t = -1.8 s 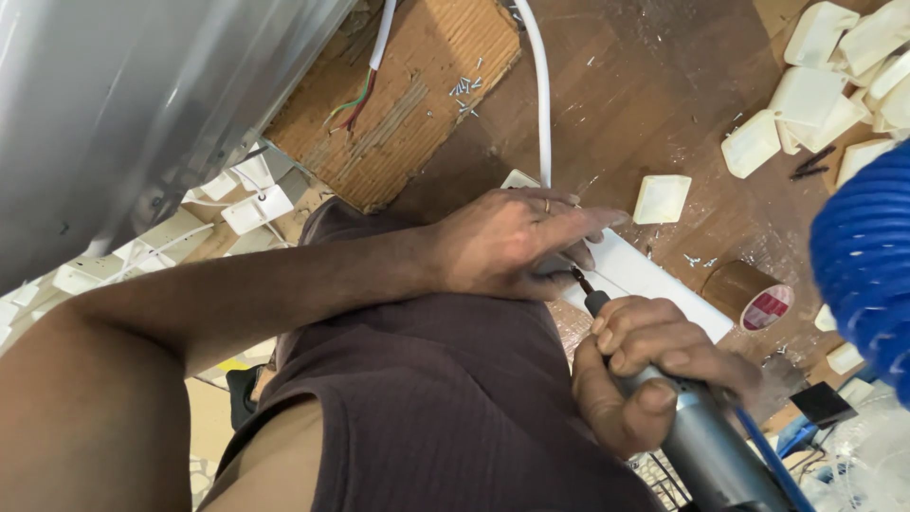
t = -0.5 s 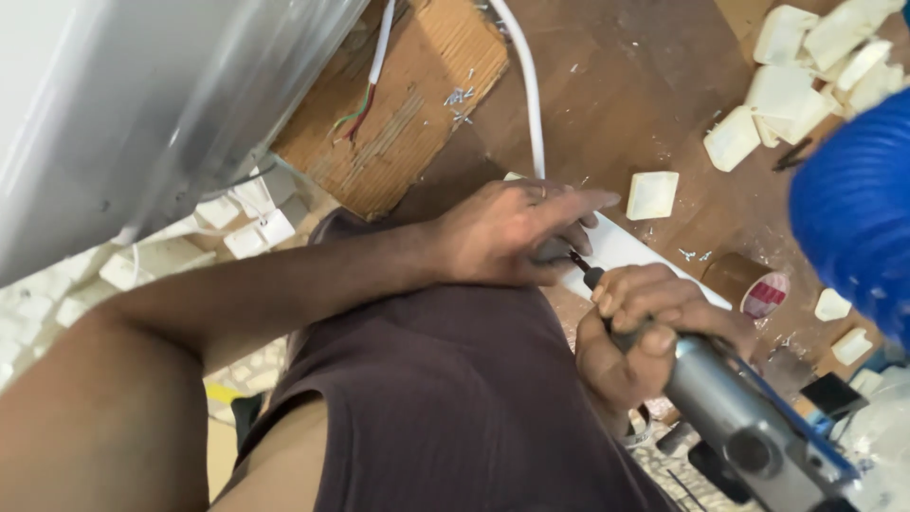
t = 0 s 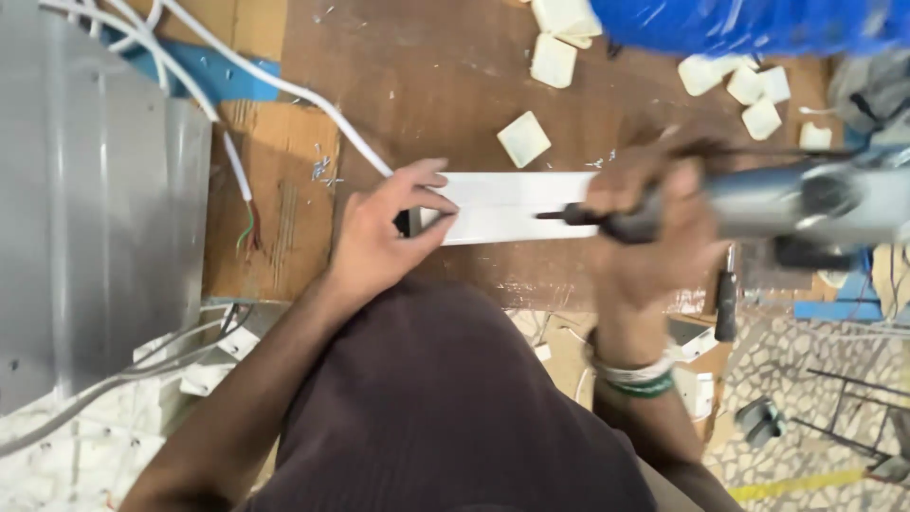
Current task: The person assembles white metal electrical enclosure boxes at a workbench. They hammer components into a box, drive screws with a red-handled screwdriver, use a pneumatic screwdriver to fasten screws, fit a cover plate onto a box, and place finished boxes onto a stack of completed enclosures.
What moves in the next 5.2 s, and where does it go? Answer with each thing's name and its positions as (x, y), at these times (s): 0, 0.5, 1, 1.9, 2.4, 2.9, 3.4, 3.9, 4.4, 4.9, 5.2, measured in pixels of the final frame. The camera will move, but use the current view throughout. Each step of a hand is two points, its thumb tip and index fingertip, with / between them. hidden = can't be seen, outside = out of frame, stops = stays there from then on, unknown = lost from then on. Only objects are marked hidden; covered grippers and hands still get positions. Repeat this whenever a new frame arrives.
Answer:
white metal enclosure box with cable: (509, 208) (544, 223) (509, 237) (487, 266) (490, 223) (507, 222) (485, 273) (466, 241) (472, 219) (468, 203) (465, 193)
silver pneumatic screwdriver with blue hose: (725, 210) (757, 296) (700, 304) (715, 334) stops
left hand: (450, 230)/(448, 197) (435, 194)/(425, 164) (412, 225)/(393, 177) (408, 252)/(407, 249) (378, 253)/(372, 180) (386, 252)/(378, 175) (455, 308)/(407, 188) (284, 188)/(245, 147) (301, 196)/(304, 171) (286, 204)/(297, 178) (275, 195)/(290, 172)
right hand: (686, 176)/(667, 178) (719, 287)/(744, 293) (675, 289)/(732, 300) (567, 251)/(555, 245) (542, 265)/(590, 199) (545, 261)/(596, 193) (536, 302)/(581, 244) (531, 271)/(571, 208) (530, 259)/(568, 198) unknown

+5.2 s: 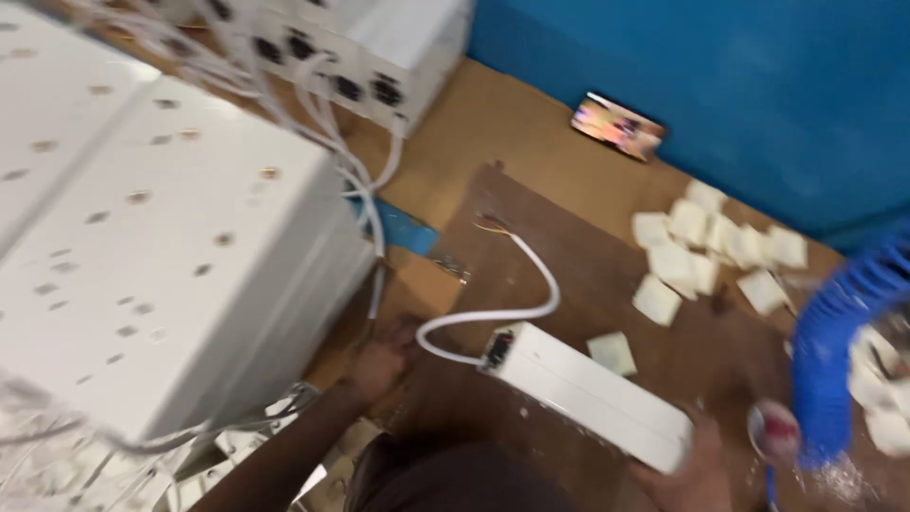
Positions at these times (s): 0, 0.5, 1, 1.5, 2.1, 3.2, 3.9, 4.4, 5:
white metal enclosure box with cable: (590, 395) (597, 406) (641, 469) (631, 446) (637, 458) stops
bunch of small screws: hidden hidden (428, 334) (435, 302) (683, 437) (668, 409) (516, 401) (700, 401) (724, 438)
left hand: (408, 359)/(424, 343) (412, 361)/(428, 343) (426, 335)/(439, 325) (449, 296)/(451, 288) (652, 449)/(674, 435) (404, 376)/(421, 359) (494, 406)/(500, 384) (403, 386)/(417, 368) (398, 368)/(398, 361)
right hand: (630, 455)/(662, 407) (631, 479)/(690, 427) outside outside/(732, 496) (696, 422)/(677, 402) (685, 395)/(696, 382) (547, 380)/(524, 380) (703, 404)/(703, 390) (761, 445)/(774, 428)

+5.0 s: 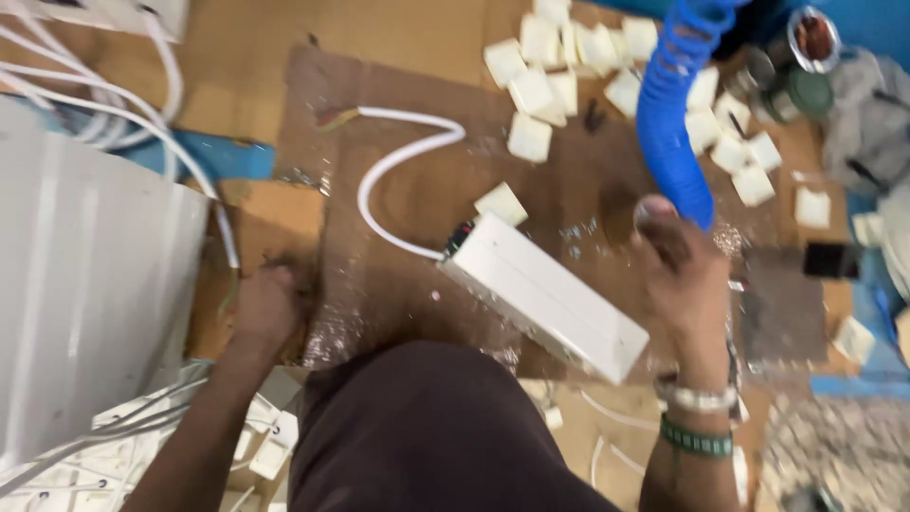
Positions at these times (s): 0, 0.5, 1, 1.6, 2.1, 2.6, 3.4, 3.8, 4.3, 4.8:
white metal enclosure box with cable: (545, 296) (545, 296) (545, 296) (543, 313) (510, 343) (507, 335) (431, 219) (451, 216) (450, 225) (455, 214)
white cable with stripped wire ends: (223, 228) (223, 228) (223, 228) (223, 228) (223, 228) (223, 228) (223, 228) (223, 228) (225, 121) (243, 114)
left hand: (296, 287)/(294, 280) (505, 303)/(507, 287) (464, 254)/(467, 236) (493, 253)/(477, 232) (463, 256)/(445, 226) (451, 250)/(442, 234) (288, 396)/(301, 416) (269, 237)/(259, 225) (265, 161)/(249, 156) (277, 110)/(253, 97)
right hand: (639, 238)/(650, 219) (540, 270)/(510, 258) (622, 264)/(627, 242) (643, 372)/(623, 350) (610, 370)/(571, 360) (588, 373)/(558, 364) (504, 209)/(508, 181) (512, 220)/(525, 172) (509, 230)/(521, 174) (512, 211)/(533, 166)

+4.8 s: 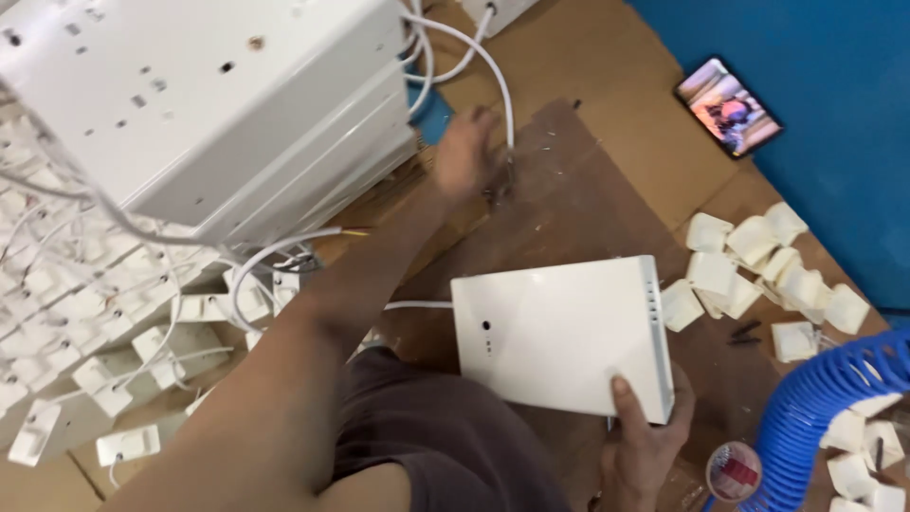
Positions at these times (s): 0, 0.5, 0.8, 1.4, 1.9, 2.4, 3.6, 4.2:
white metal enclosure box with cable: (562, 338) (541, 304) (419, 265) (393, 241) (389, 245) (381, 243) (362, 236) (362, 236)
white metal enclosure box with cable: (498, 13) (498, 13) (498, 13) (498, 13) (498, 13) (498, 13) outside (544, 56)
left hand: (501, 154)/(494, 132) (347, 400)/(337, 383) (341, 358)/(309, 308) (304, 298)/(310, 288) (303, 291)/(311, 280) (318, 325)/(306, 318) (345, 269)/(333, 260) (340, 256)/(336, 246)
right hand: (613, 382)/(658, 362) (628, 325)/(620, 299) (507, 247)/(499, 239) (473, 209)/(461, 212) (463, 238)/(471, 236) (466, 246)/(480, 235) outside (545, 48)/(581, 45)

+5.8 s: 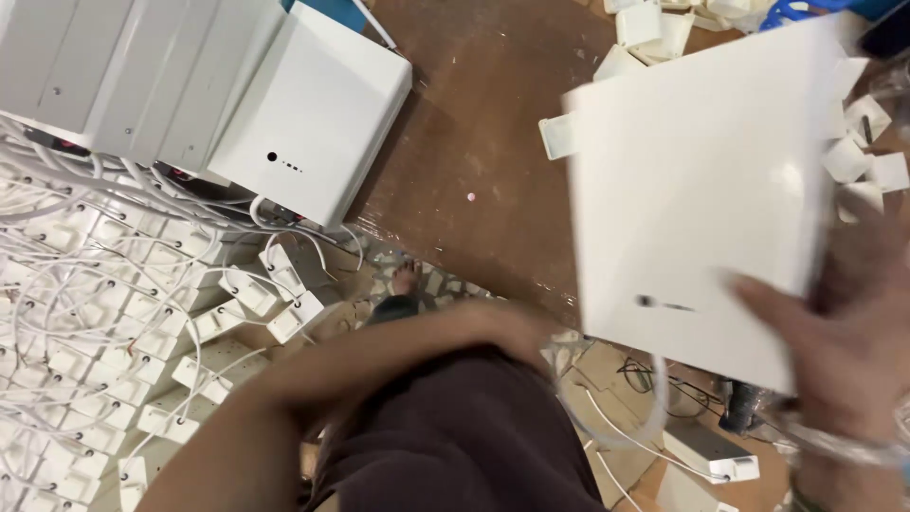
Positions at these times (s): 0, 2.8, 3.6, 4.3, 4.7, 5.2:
white metal enclosure box with cable: (704, 206) (597, 349) (731, 311) (772, 311) (751, 314) (520, 292)
red-headed hammer: hidden hidden (786, 377) (750, 357) (868, 322) (592, 202)
left hand: (548, 382)/(561, 349) (491, 146)/(487, 142) (575, 275)/(574, 183) (590, 276)/(572, 193) (589, 284)/(574, 200) (613, 291)/(593, 207)
right hand: (730, 280)/(804, 208) (657, 240)/(642, 222) (742, 267)/(694, 236) (728, 363)/(748, 378) (823, 317)/(811, 328) (646, 205)/(652, 170)

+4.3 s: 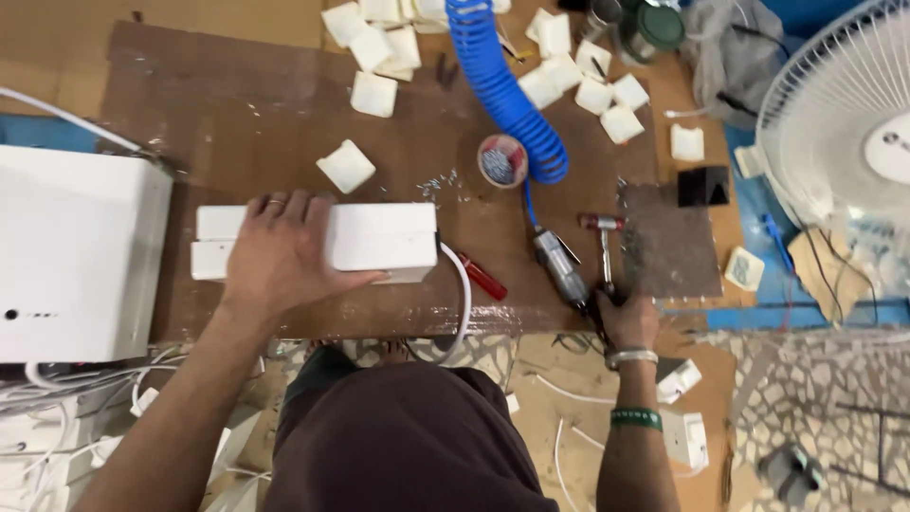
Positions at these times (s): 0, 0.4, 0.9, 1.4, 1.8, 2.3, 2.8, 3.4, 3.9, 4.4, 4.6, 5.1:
white metal enclosure box with cable: (316, 242) (317, 249) (337, 250) (336, 261) (332, 262) (328, 262) (323, 252) (348, 239) (336, 243) (335, 246) (332, 244) (326, 240)
red-headed hammer: (609, 277) (631, 205) (228, 214) (32, 225) (13, 207) (87, 215) (133, 160) (474, 322) (447, 325) (478, 305) (484, 295) (613, 267)
left hand: (376, 276)/(316, 210) (377, 285)/(319, 215) (402, 280)/(347, 213) (400, 288)/(348, 217) (398, 290)/(345, 218) (392, 292)/(344, 217) (392, 284)/(333, 214) (394, 279)/(355, 202) (389, 283)/(350, 206) (386, 281)/(346, 205) (384, 282)/(343, 203) (380, 279)/(341, 197)
right hand: (598, 291)/(622, 296) (608, 217)/(609, 230) (326, 192)/(314, 159) (172, 181)/(161, 158) (176, 163)/(159, 152) (211, 168)/(183, 158) (259, 168)/(233, 131) (467, 334)/(470, 359) (447, 336)/(452, 353) (489, 289)/(471, 332) (496, 284)/(476, 326) (603, 277)/(620, 264)

